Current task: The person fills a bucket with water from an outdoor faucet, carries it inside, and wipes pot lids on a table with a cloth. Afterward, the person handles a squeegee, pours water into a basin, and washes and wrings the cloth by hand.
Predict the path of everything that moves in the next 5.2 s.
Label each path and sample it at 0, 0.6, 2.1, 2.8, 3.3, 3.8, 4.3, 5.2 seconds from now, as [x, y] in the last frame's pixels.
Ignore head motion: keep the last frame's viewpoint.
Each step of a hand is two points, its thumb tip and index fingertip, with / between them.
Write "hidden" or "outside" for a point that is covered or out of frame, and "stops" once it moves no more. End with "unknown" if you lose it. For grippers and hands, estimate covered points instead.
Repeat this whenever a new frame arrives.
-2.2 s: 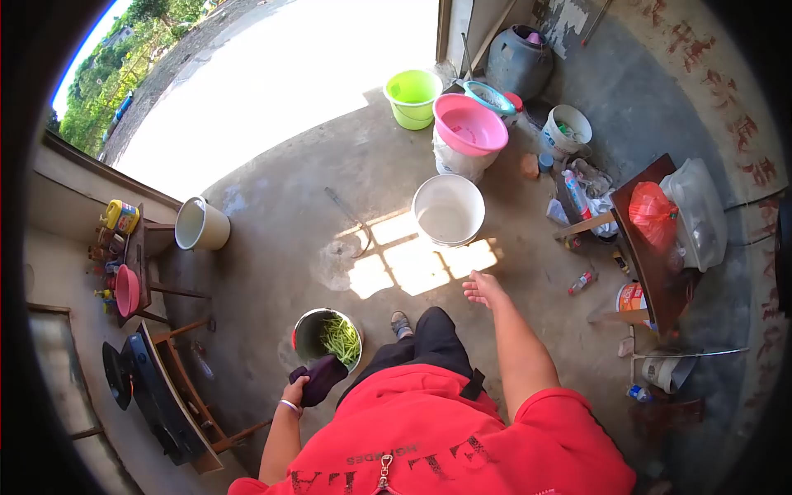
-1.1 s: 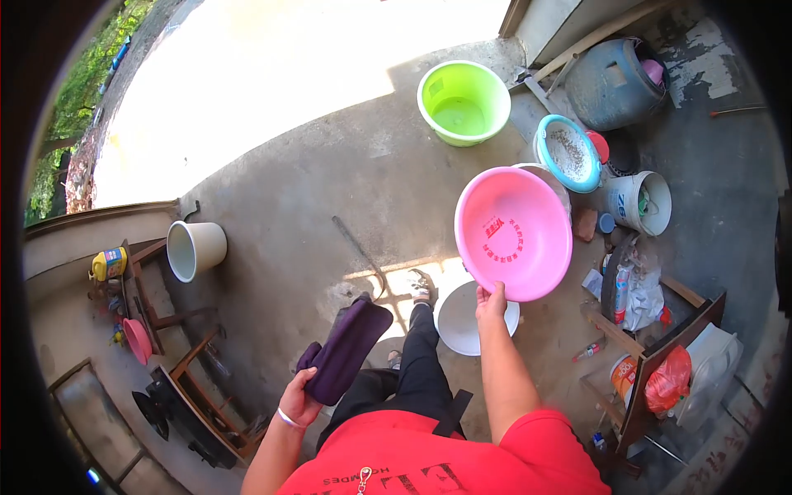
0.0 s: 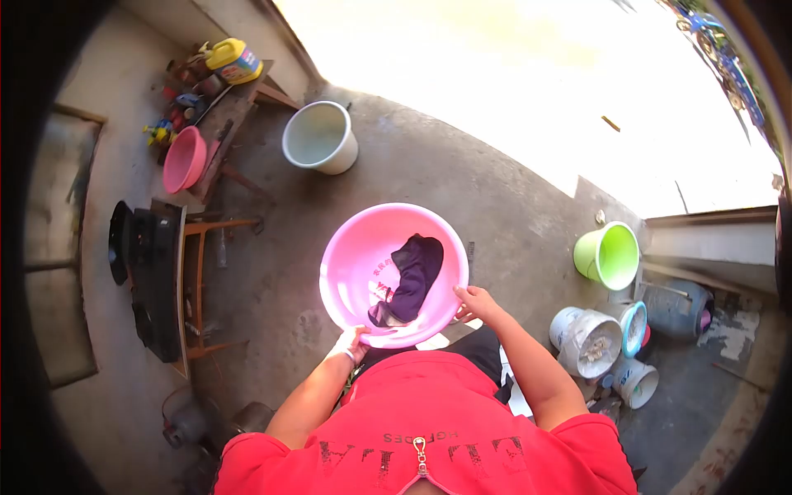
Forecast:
large pink plastic basin with red lettering: [394, 275] [293, 249] [283, 224] [295, 228] [313, 234] [312, 225] [308, 212] [300, 204]
stainless steel mug: hidden hidden hidden [214, 128] [272, 129] [275, 147] [248, 168] [201, 145]
left hand: [367, 329]/[368, 326] [293, 284]/[296, 284] [268, 220]/[270, 221] [291, 248]/[293, 248] [310, 254]/[310, 255] [314, 247]/[313, 247] [313, 234]/[313, 237] [307, 231]/[307, 232]
right hand: [456, 288]/[456, 297] [306, 158]/[315, 165] [189, 83]/[192, 86] [253, 110]/[265, 113] [304, 137]/[311, 133] [308, 142]/[314, 146] [285, 165]/[290, 156] [232, 115]/[242, 115]

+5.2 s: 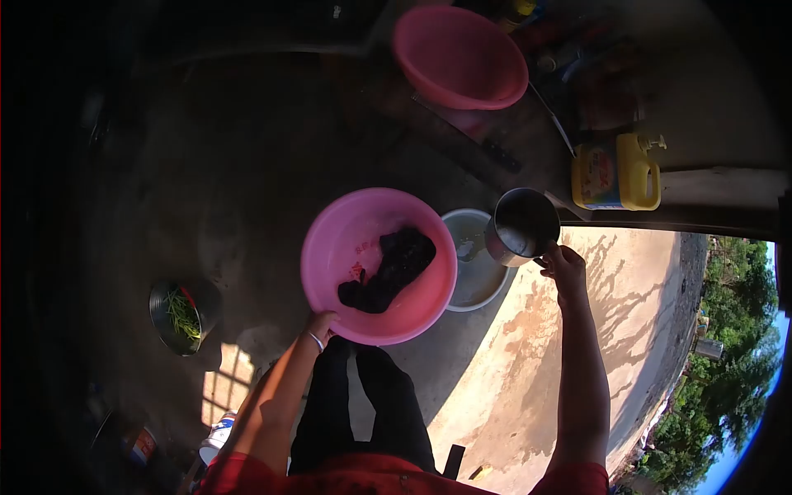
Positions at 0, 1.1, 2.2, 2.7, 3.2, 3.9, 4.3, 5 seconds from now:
large pink plastic basin with red lettering: [379, 266] [368, 264] [420, 291] [351, 312] [256, 310] [106, 252] [75, 236] [49, 273]
stainless steel mug: [522, 226] [464, 257] [505, 356] [582, 143] [573, 110] hidden hidden hidden
left hand: [338, 315]/[337, 306] [334, 309]/[331, 304] [365, 344]/[364, 335] [337, 390]/[335, 384] [300, 390]/[298, 388] [139, 322]/[140, 319] [91, 281]/[92, 281] [71, 287]/[71, 285]
right hand: [548, 242]/[541, 258] [469, 270]/[474, 278] [504, 323]/[518, 327] [541, 182]/[543, 169] [481, 206]/[472, 209] [134, 215]/[139, 218] [81, 187]/[92, 188] unknown

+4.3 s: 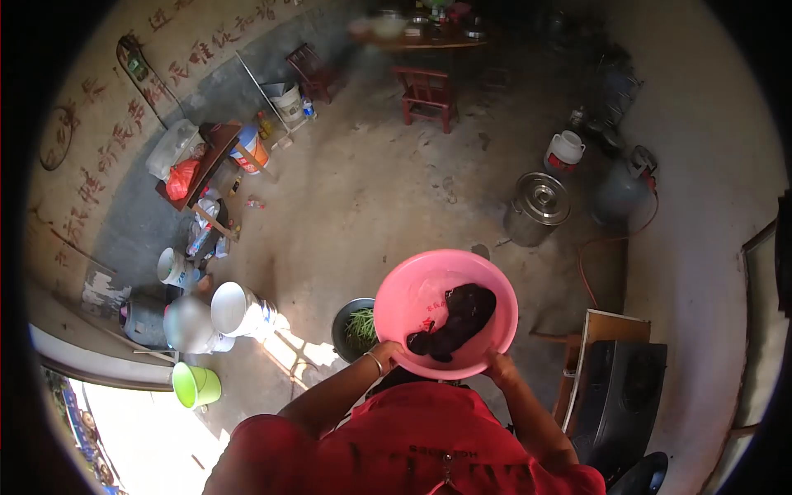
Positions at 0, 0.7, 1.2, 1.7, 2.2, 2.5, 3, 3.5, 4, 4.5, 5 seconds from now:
large pink plastic basin with red lettering: [445, 313] [416, 191] [372, 172] [371, 127] [384, 143] [389, 159] [387, 178] [338, 227] [321, 242] [317, 240] [325, 236]
dark purple cloth: [455, 323] [455, 323] [455, 323] [455, 323] [455, 323] [455, 323] [455, 323] [455, 323] [455, 323] [455, 323] [326, 233]
small red wooden chair: [426, 97] [426, 97] [426, 97] [423, 96] [406, 101] [372, 134] [363, 155] [344, 181] stops
left hand: [401, 349]/[401, 344] [398, 238]/[400, 233] [389, 180]/[385, 178] [398, 116]/[397, 123] [417, 134]/[415, 140] [425, 144]/[425, 148] [423, 157]/[421, 165] [365, 212]/[367, 215] [340, 235]/[342, 238] [334, 232]/[336, 235] [336, 233]/[340, 241]
right hand: [487, 349]/[485, 346] [470, 169]/[469, 183] [432, 100]/[436, 98] [413, 78]/[413, 73] [390, 68]/[386, 68] [373, 78]/[361, 84] [372, 100]/[368, 105] [360, 124]/[357, 129] [306, 188]/[306, 191] [292, 222]/[293, 226] [316, 228]/[313, 235]

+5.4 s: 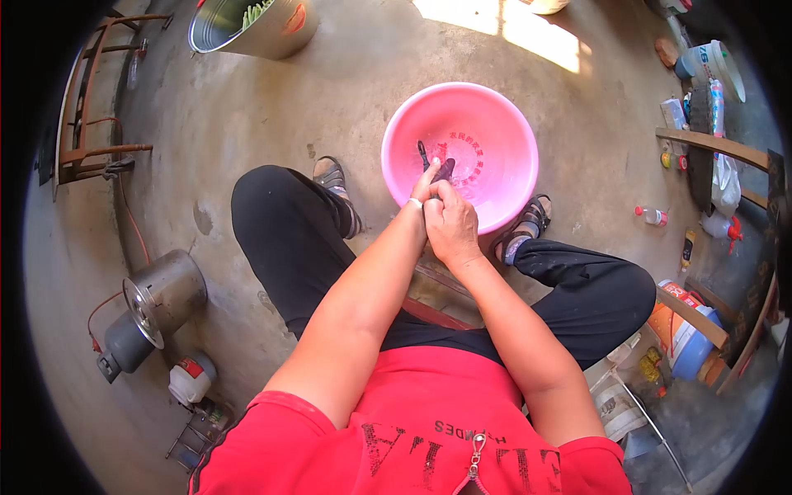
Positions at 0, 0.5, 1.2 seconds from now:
dark purple cloth: [443, 173] [447, 193] [469, 200]
left hand: [437, 160]/[448, 176] [441, 160]/[458, 164] [455, 163]/[466, 165]
right hand: [438, 197]/[435, 195] [455, 169]/[456, 165] [465, 156]/[468, 153]

